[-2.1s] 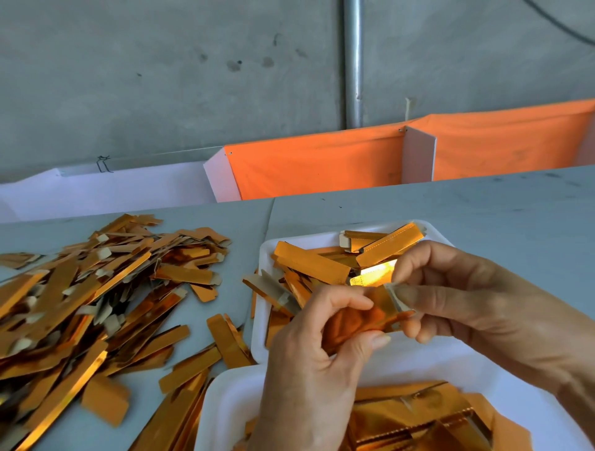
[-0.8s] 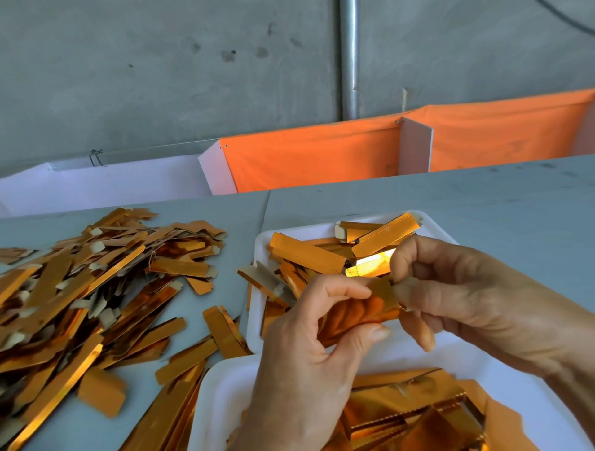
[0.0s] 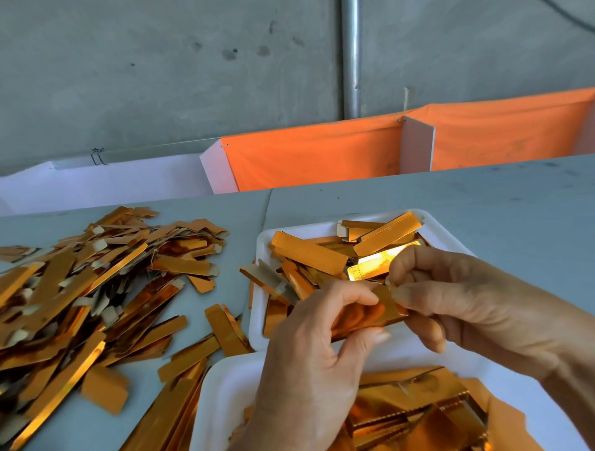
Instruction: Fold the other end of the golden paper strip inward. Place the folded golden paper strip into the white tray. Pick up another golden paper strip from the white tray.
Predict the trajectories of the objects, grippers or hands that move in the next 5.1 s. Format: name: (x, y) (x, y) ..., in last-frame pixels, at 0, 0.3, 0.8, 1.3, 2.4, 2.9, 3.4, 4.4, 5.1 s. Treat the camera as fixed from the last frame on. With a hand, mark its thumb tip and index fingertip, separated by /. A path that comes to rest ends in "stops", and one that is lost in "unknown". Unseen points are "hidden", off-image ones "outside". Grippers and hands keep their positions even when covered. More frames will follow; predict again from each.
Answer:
golden paper strip: (364, 312) (364, 310) (369, 310) (364, 310) (378, 328) (427, 411) (430, 417) stops
golden paper strip: (296, 277) (296, 277) (296, 277) (296, 277) (296, 277) (296, 277) (304, 289) (374, 284) (376, 297)
left hand: (395, 334)/(386, 298) (398, 335)/(384, 297) (390, 333)/(384, 291) (393, 331)/(384, 295) (417, 349)/(403, 305) (486, 429)/(479, 385) (399, 325)/(380, 354) (353, 300)/(358, 270) (368, 292)/(401, 312)
right hand: (395, 312)/(397, 295) (403, 298)/(400, 287) (405, 293)/(396, 297) (410, 293)/(381, 279) (401, 286)/(386, 295) (392, 289)/(389, 289) (315, 288)/(316, 279) (375, 322)/(363, 323) (375, 311)/(365, 294)

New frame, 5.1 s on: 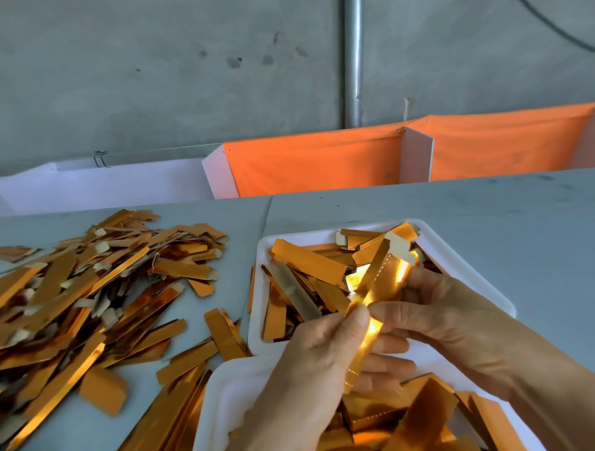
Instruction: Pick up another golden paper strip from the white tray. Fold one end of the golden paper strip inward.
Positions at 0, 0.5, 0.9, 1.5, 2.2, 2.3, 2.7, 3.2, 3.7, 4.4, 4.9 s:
golden paper strip: (372, 302) (388, 326) (389, 328) (378, 330) (387, 313) (389, 309) (367, 296) (371, 305) (377, 306) (385, 312) (382, 332)
left hand: (365, 299)/(397, 319) (376, 300)/(395, 330) (383, 309)/(396, 314) (368, 321)/(375, 300) (414, 332)/(370, 271) (413, 333)/(375, 262) (381, 319)/(357, 270) (377, 350)/(356, 303) (378, 340)/(369, 305) (398, 325)/(391, 286) (381, 337)/(380, 311)
right hand: (372, 318)/(362, 301) (378, 295)/(372, 277) (409, 257)/(376, 279) (396, 261)/(368, 278) (398, 267)/(372, 281) (397, 264)/(372, 280) (385, 289)/(382, 270) (379, 302)/(371, 292) (381, 304)/(360, 305) (386, 298)/(372, 313) (390, 298)/(371, 289)

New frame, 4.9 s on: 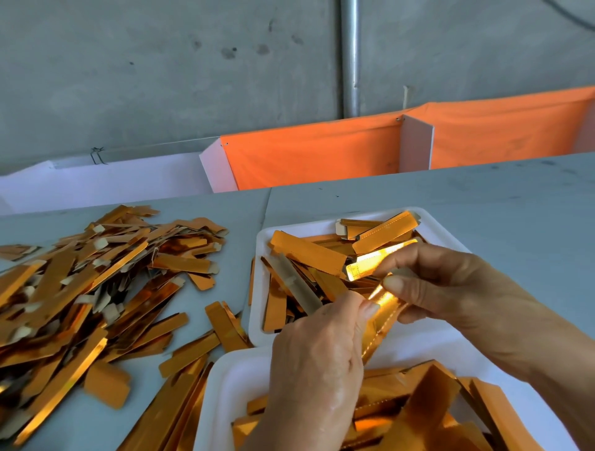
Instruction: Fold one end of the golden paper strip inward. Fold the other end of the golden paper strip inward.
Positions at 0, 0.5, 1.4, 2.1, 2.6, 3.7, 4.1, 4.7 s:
golden paper strip: (379, 316) (378, 307) (363, 300) (366, 305) (369, 309) (377, 308) (362, 307) (339, 278)
left hand: (382, 325)/(380, 299) (418, 338)/(387, 263) (385, 321)/(384, 278) (394, 333)/(384, 280) (395, 335)/(389, 281) (390, 334)/(392, 283) (383, 323)/(384, 280) (371, 296)/(338, 240)
right hand: (390, 286)/(371, 277) (379, 280)/(374, 279) (420, 303)/(396, 277) (415, 278)/(390, 281) (403, 302)/(395, 293) (403, 286)/(390, 290) (394, 293)/(374, 293) (355, 357)/(363, 320)

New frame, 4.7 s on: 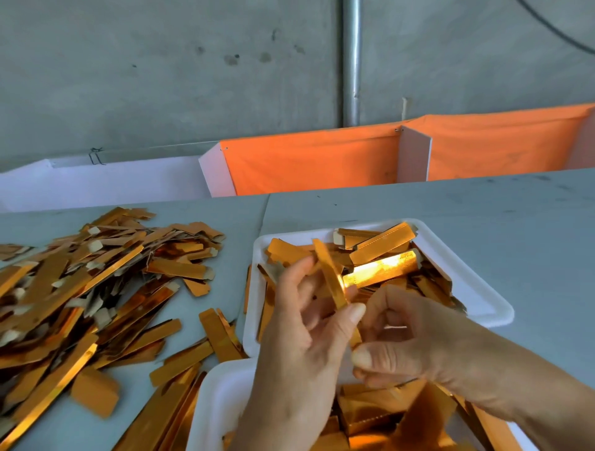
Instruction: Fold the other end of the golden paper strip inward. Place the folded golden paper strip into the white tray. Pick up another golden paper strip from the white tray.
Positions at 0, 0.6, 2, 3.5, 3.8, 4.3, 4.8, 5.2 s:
golden paper strip: (337, 290) (373, 326) (370, 327) (370, 331) (399, 392) (387, 388) stops
golden paper strip: (380, 270) (380, 270) (380, 270) (380, 270) (380, 270) (367, 274) (378, 240) (360, 288)
left hand: (368, 311)/(336, 253) (406, 340)/(405, 303) (381, 344)/(390, 299) (393, 346)/(390, 310) (438, 392)/(412, 348) (386, 331)/(384, 339) (363, 319)/(374, 323) (353, 312)/(342, 269)
right hand: (350, 373)/(359, 333) (399, 288)/(382, 287) (391, 318)/(379, 313) (380, 304)/(389, 316) (414, 269)/(412, 279) (370, 275)/(352, 256) (368, 251)/(371, 246) (369, 279)/(368, 279)

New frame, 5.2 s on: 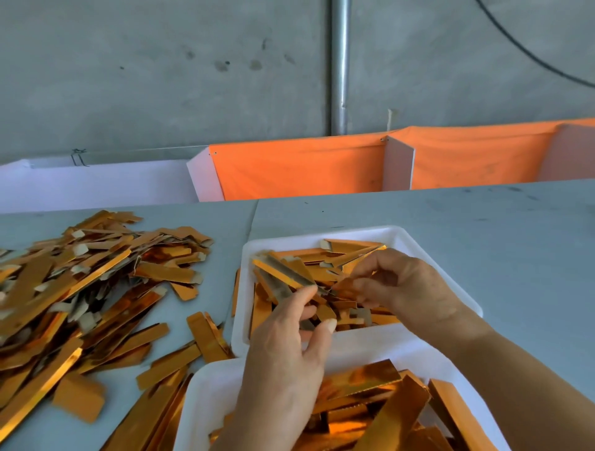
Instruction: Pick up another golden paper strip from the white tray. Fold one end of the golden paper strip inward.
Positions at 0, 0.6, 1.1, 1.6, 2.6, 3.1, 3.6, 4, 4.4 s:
golden paper strip: (342, 289) (327, 302) (338, 303) (340, 310) (346, 329) (344, 334) (336, 333) (324, 325) (366, 273)
left hand: (336, 313)/(326, 272) (325, 300)/(334, 292) (330, 300)/(344, 265) (379, 347)/(361, 277) (337, 313)/(354, 270) (350, 313)/(372, 290) (336, 306)/(366, 280) (334, 304)/(352, 266) (290, 302)/(296, 270)
right hand: (352, 282)/(350, 282) (351, 309)/(320, 268) (374, 265)/(335, 262) (357, 301)/(338, 281) (379, 291)/(355, 273) (378, 289)/(357, 269) (371, 291)/(372, 264) (335, 334)/(331, 327) (371, 288)/(365, 288)

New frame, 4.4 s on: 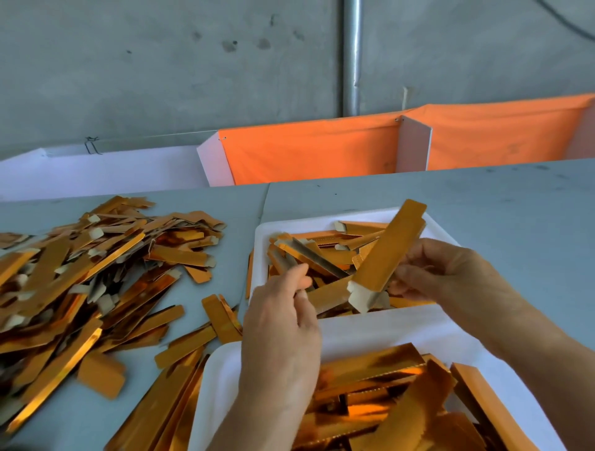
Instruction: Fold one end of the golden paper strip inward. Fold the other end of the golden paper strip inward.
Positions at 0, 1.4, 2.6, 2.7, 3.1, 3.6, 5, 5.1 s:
golden paper strip: (388, 253) (268, 255) (213, 321) stops
golden paper strip: (330, 295) (330, 295) (347, 256) (344, 256) (369, 263) (358, 280) (370, 283) (368, 281)
left hand: (307, 283)/(312, 251) (280, 269)/(264, 245) (320, 291)/(331, 274) (326, 290)/(335, 273) (351, 306)/(358, 284) (379, 302)/(363, 286) (379, 300)/(381, 316) (370, 291)/(376, 314)
right hand: (392, 269)/(386, 270) (380, 266)/(361, 271) (382, 262)/(374, 262) (387, 254)/(385, 254) (399, 252)/(381, 241) (377, 279)/(357, 266) (355, 291)/(356, 286) (357, 290)/(356, 282)

